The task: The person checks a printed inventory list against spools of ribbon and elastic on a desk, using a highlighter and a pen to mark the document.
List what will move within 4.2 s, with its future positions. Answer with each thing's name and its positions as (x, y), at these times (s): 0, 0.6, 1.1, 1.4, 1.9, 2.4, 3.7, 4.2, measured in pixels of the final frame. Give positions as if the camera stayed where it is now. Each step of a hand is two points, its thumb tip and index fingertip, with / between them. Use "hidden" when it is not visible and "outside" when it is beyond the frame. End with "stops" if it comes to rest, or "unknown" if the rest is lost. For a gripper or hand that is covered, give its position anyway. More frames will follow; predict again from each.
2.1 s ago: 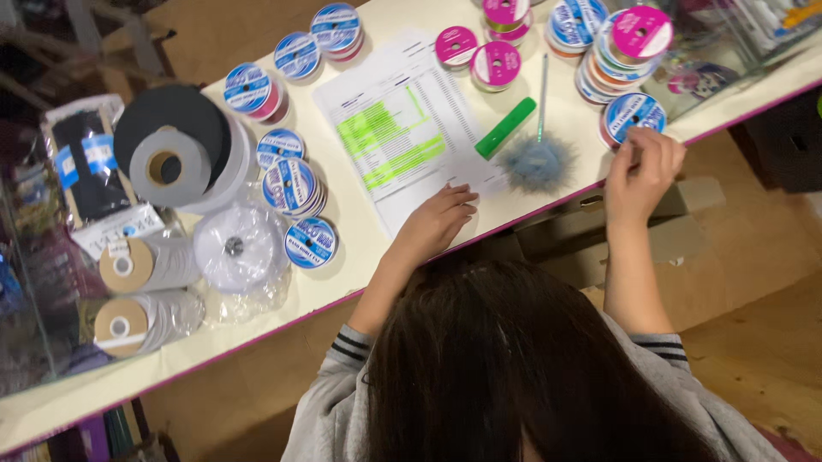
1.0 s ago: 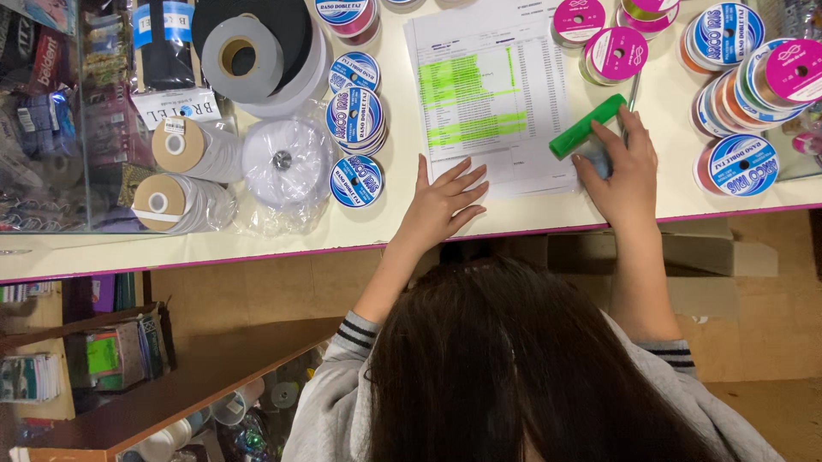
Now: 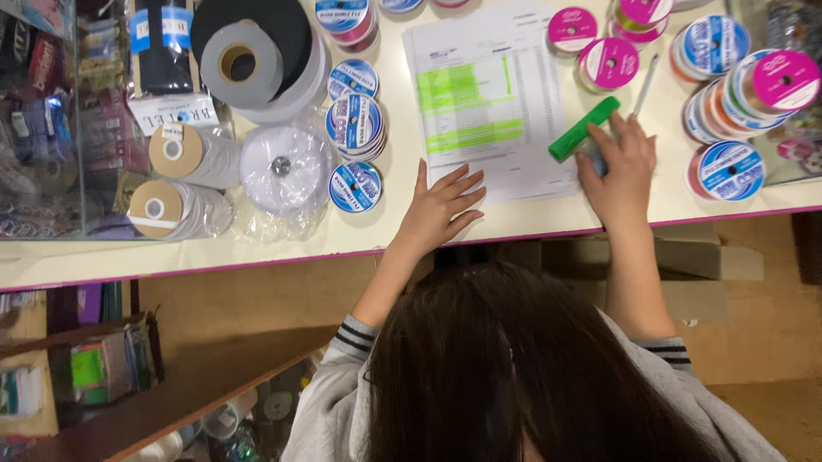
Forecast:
pink-labelled ribbon spool: (610, 63) (610, 63) (610, 63) (610, 63) (610, 63) (624, 68) (620, 101) (606, 118)
pen with blue pom-pom: (619, 128) (623, 137) (638, 146) (636, 156) (646, 164) (622, 179) stops
left hand: (483, 213)/(488, 193) (504, 205)/(504, 186) (552, 201)/(560, 184) (596, 126)/(604, 84) (611, 99)/(612, 40) (622, 103)/(624, 42) (602, 80)/(625, 118) (610, 162)/(612, 150)
right hand: (580, 155)/(591, 127) (586, 151)/(607, 114) (614, 146)/(617, 135) (620, 149)/(623, 139) (643, 152)/(642, 144) (724, 168)/(723, 156) (615, 134)/(681, 77) (670, 98)/(654, 77)

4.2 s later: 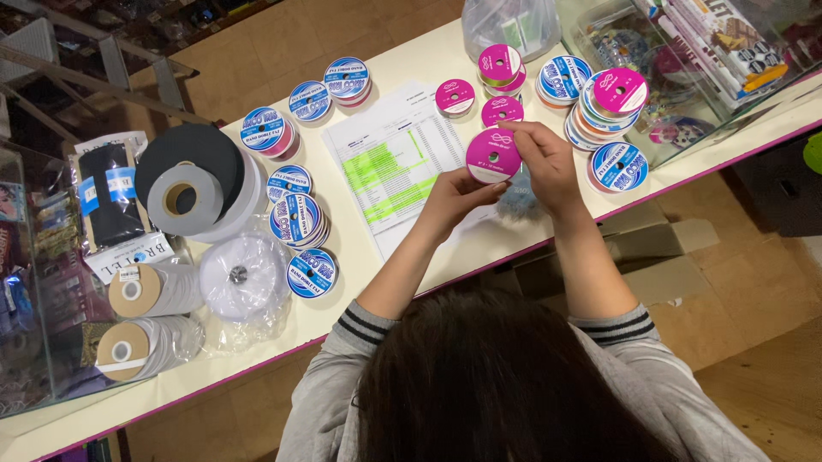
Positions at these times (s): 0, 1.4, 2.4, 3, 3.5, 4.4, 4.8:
pink-labelled ribbon spool: (495, 155) (491, 166) (487, 167) (482, 169) (483, 171) (478, 166) (477, 166)
left hand: (504, 189)/(505, 179) (504, 194)/(501, 181) (497, 195)/(465, 144) (490, 196)/(459, 147) (488, 196)/(460, 147) (485, 191)/(454, 145) (485, 194)/(452, 149)
right hand: (521, 132)/(504, 120) (519, 152)/(503, 133) (519, 159)/(508, 133) (519, 165)/(509, 141) (517, 169)/(510, 143) (508, 163)/(502, 141) (506, 163)/(499, 142)

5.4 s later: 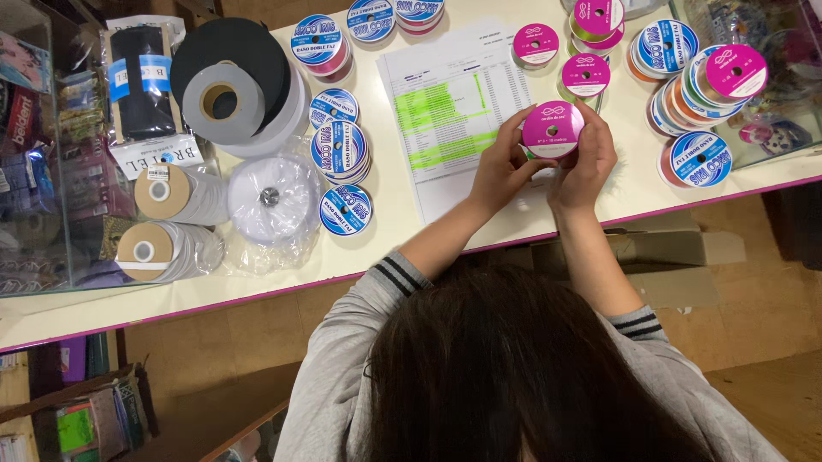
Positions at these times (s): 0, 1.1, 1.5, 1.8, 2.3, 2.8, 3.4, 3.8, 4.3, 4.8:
pink-labelled ribbon spool: (552, 130) (553, 132) (555, 132) (555, 132) (553, 132) (544, 127) (546, 124) (522, 122) (528, 92) (516, 120)
highlighted inventory sheet: (452, 121) (452, 121) (452, 121) (452, 121) (452, 121) (452, 121) (452, 121) (452, 121) (452, 121) (457, 141)
left hand: (555, 166)/(527, 106) (554, 165)/(528, 106) (553, 165)/(529, 107) (552, 165)/(529, 107) (553, 164)/(529, 104) (545, 156)/(519, 103) (540, 155)/(515, 98) (493, 192)/(477, 145) (474, 217)/(470, 183) (475, 219)/(481, 196)
right hand: (592, 126)/(580, 102) (589, 126)/(577, 107) (593, 126)/(581, 107) (593, 126)/(581, 108) (595, 125)/(583, 105) (590, 133)/(589, 100) (549, 140)/(574, 99) (538, 132)/(555, 107) (530, 107)/(556, 79) (522, 130)/(541, 99)

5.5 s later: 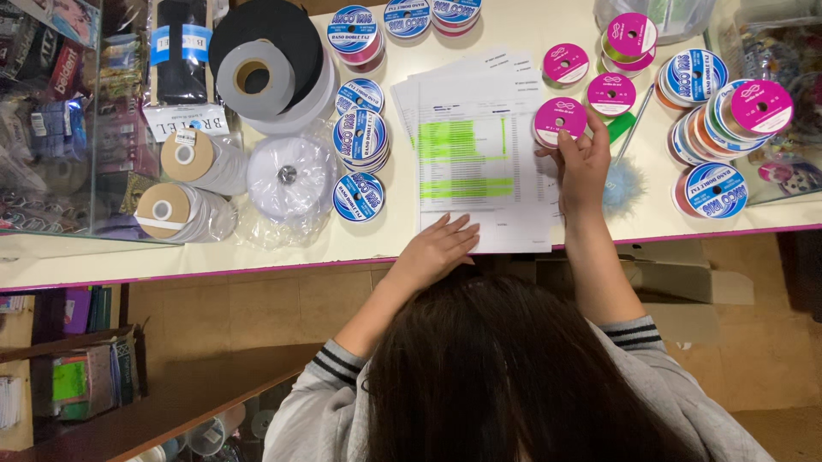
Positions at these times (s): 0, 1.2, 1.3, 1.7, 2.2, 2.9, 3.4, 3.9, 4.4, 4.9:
pink-labelled ribbon spool: (560, 122) (565, 128) (565, 129) (564, 129) (563, 130) (594, 123) (581, 126) (571, 129) (514, 147) (482, 149)
highlighted inventory sheet: (485, 167) (307, 82) (294, 87) (277, 94) (275, 90) (491, 119) (493, 132) (483, 128) stops
left hand: (472, 259)/(478, 236) (273, 147)/(272, 138) (263, 155)/(258, 147) (250, 169)/(240, 164) (253, 167)/(245, 162) (495, 217)/(510, 202) (504, 235)/(500, 213) (491, 215)/(499, 205) (498, 175)/(482, 123) (489, 175)/(462, 123)
right hand: (562, 134)/(586, 106) (572, 140)/(592, 117) (572, 141)/(593, 117) (571, 142)/(592, 119) (569, 142)/(590, 119) (603, 133)/(630, 115) (591, 142)/(608, 111) (558, 160)/(603, 112) (514, 188)/(544, 125) (488, 186)/(508, 130)

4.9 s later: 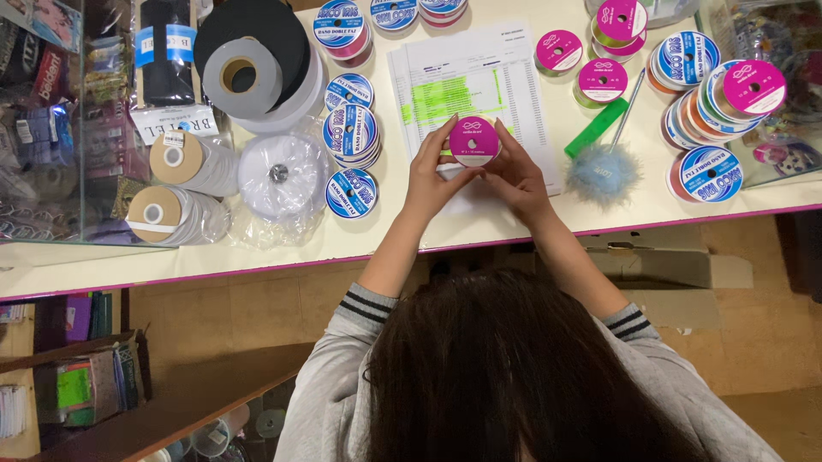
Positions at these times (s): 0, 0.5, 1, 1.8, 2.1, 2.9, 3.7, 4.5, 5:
pink-labelled ribbon spool: (473, 141) (470, 151) (474, 154) (600, 74) stops
green highlighter: (596, 127) (596, 127) (596, 127) (596, 127) (596, 127) (596, 127) (540, 140) (552, 161) (467, 191)
left hand: (480, 167)/(451, 115) (450, 159)/(467, 132) (460, 162)/(461, 132) (438, 176)/(428, 147) (441, 176)/(430, 145) (437, 181)/(414, 146) (434, 179)/(429, 165) (434, 178)/(429, 166) (463, 197)/(448, 162)
right hand: (480, 179)/(498, 120) (477, 180)/(497, 133) (497, 165)/(507, 127) (614, 79)/(641, 65) (597, 129)/(618, 122) (570, 160)/(552, 139) (553, 162)/(584, 147) (578, 151)/(576, 142) (484, 203)/(479, 183)

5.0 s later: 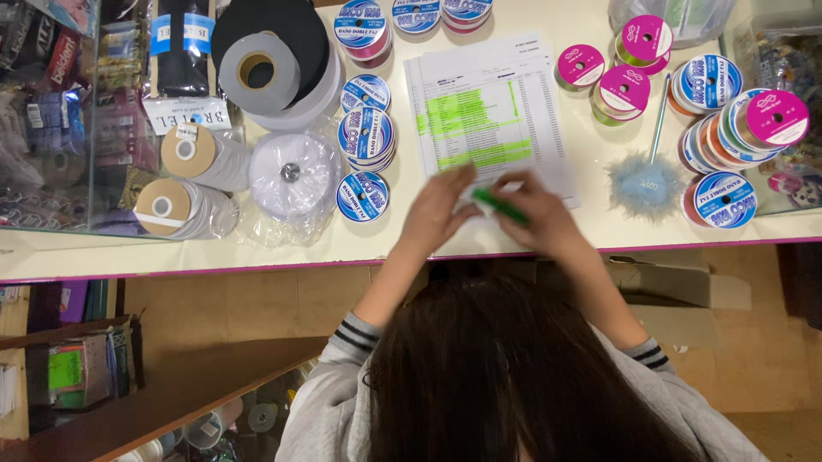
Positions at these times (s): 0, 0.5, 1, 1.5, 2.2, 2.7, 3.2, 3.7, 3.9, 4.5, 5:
green highlighter: (501, 207) (516, 216) (598, 133) (499, 132) (461, 137) (465, 135) (485, 131) (504, 124) (511, 123) (532, 117) (552, 113)
green highlighter cap: hidden (479, 229) (450, 222) (458, 229) stops
left hand: (479, 205)/(467, 168) (498, 233)/(492, 224) (467, 227)/(468, 218) (477, 236)/(480, 216) (477, 235)/(475, 218) (478, 234)/(475, 218) (478, 234)/(480, 212) stops
right hand: (501, 212)/(498, 192) (487, 213)/(492, 217) (592, 118)/(598, 117) (486, 121)/(497, 123) (451, 142)/(455, 133) (456, 141)/(459, 131) (473, 134)/(478, 126) (492, 129)/(497, 120) (499, 127)/(503, 118) (521, 121)/(526, 111) (539, 112)/(541, 109)

